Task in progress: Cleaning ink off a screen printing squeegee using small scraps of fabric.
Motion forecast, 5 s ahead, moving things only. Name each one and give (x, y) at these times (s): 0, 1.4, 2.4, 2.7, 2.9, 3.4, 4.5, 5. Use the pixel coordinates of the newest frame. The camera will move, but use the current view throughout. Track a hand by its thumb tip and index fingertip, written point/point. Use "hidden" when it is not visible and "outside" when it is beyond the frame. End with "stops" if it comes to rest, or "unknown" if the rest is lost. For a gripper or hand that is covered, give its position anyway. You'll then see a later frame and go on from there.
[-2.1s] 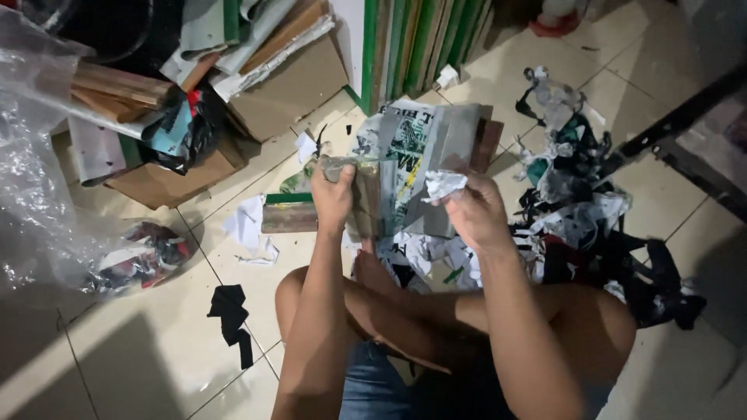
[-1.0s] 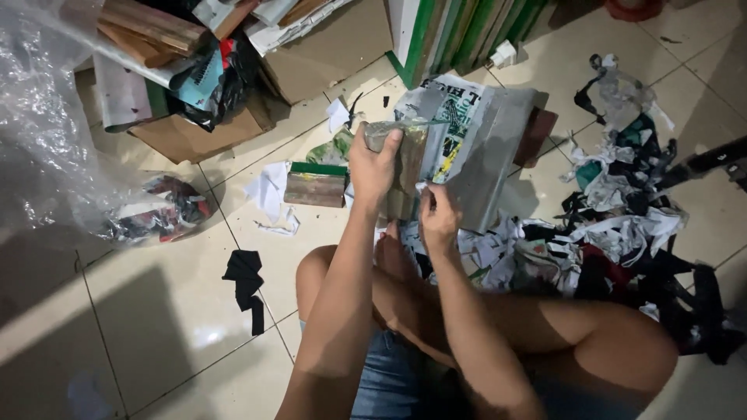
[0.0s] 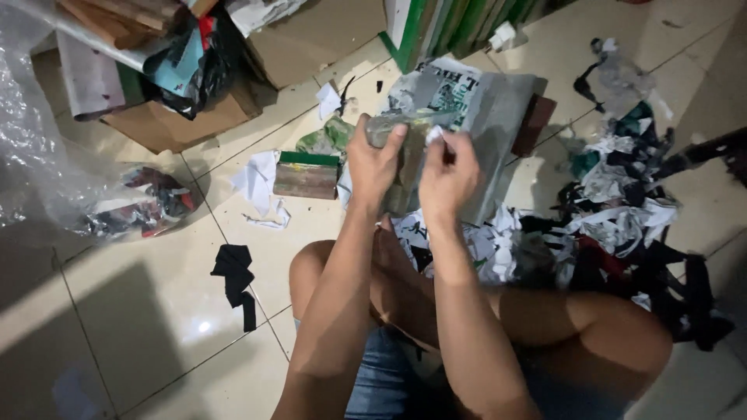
large ink-stained squeegee: (409, 157) (382, 156) (600, 111) (562, 122) (541, 131) (533, 150) (431, 127) (364, 113)
white and black fabric scrap: hidden hidden hidden hidden hidden (556, 232) (628, 242) (592, 220)
left hand: (404, 124)/(384, 130) (381, 160)/(354, 160) (599, 145)/(573, 130) (551, 155)/(540, 142) (540, 157)/(510, 151) (525, 172)/(517, 158) (438, 134)/(413, 135) (344, 116)/(332, 127)
right hand: (435, 136)/(436, 133) (577, 207)/(570, 202) (586, 219)/(586, 223) (614, 203)/(610, 214) (553, 229)/(555, 233) (567, 235)/(569, 245) (638, 215)/(632, 218) (588, 201)/(596, 196)

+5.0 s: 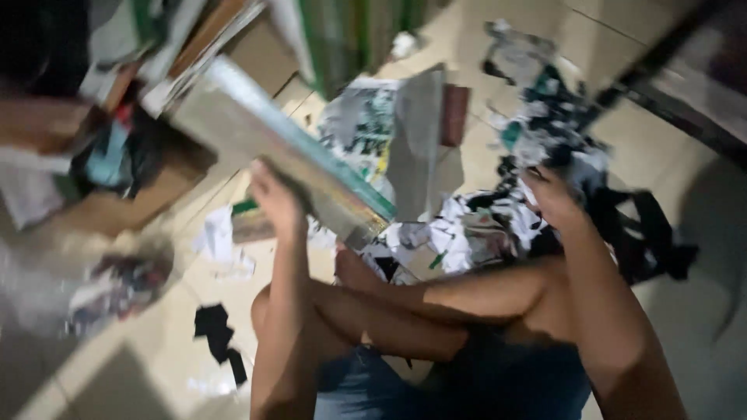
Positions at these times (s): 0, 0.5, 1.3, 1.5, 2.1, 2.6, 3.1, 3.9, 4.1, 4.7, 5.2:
large ink-stained squeegee: (280, 152) (276, 169) (312, 175) (326, 175) (331, 182) (329, 179) (310, 177) (318, 166) (307, 168) (309, 179) (307, 178)
white and black fabric scrap: (531, 187) (534, 191) (515, 202) (514, 205) (502, 200) (422, 193) (367, 207) (339, 186) (327, 192) (334, 200) (338, 181)
left hand: (256, 161)/(257, 171) (273, 180)/(259, 172) (304, 186)/(290, 177) (314, 184)/(311, 187) (324, 163)/(313, 150) (310, 143)/(303, 149) (270, 137)/(277, 150) (279, 116)/(269, 124) (263, 124)/(254, 135) (270, 135)/(259, 141) (264, 131)/(255, 141)
right hand: (520, 170)/(529, 163) (537, 206)/(524, 178) (504, 187)/(509, 188) (503, 191)/(500, 188) (505, 190)/(492, 194) (421, 192)/(424, 175) (368, 211)/(371, 203) (341, 197)/(338, 193) (323, 203)/(326, 195) (320, 204)/(335, 190) (337, 186)/(338, 176)

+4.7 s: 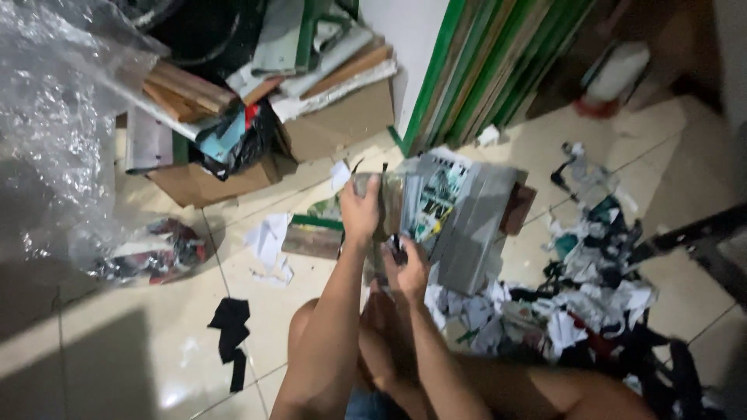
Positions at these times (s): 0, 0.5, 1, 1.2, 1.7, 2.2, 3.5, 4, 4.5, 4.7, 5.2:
white and black fabric scrap: (397, 245) (409, 230) (404, 219) (405, 198) (404, 179) (402, 184) (410, 225) (413, 186) (406, 236) (407, 238) (410, 209)
left hand: (376, 173)/(357, 173) (374, 168)/(353, 172) (377, 173)/(369, 180) (378, 163)/(370, 173) (374, 158)/(374, 173) (370, 161)/(368, 173) (366, 164)/(367, 177) (381, 170)/(376, 180) (375, 168)/(373, 177) (375, 169)/(373, 179) (377, 173)/(371, 183)
right hand: (385, 244)/(400, 237) (407, 233)/(409, 225) (405, 216)/(401, 218) (408, 195)/(406, 195) (408, 178)/(403, 181) (403, 185)/(402, 188) (404, 235)/(405, 233) (411, 196)/(410, 194) (404, 245)/(400, 235) (407, 240)/(411, 237) (410, 213)/(407, 214)

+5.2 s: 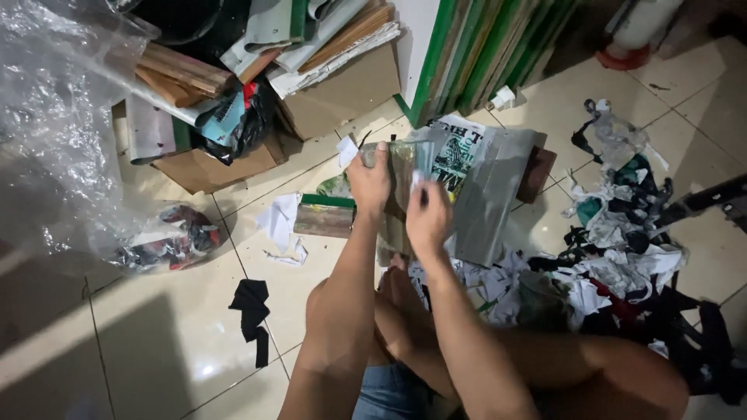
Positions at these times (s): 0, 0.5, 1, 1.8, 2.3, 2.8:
white and black fabric scrap: (419, 181) (410, 157) (413, 138) (424, 143) (431, 162) (524, 227)
right hand: (420, 184)/(416, 186) (409, 158)/(409, 165) (416, 138)/(414, 144) (428, 143)/(426, 145) (426, 167)/(433, 164) (523, 232)/(524, 222)

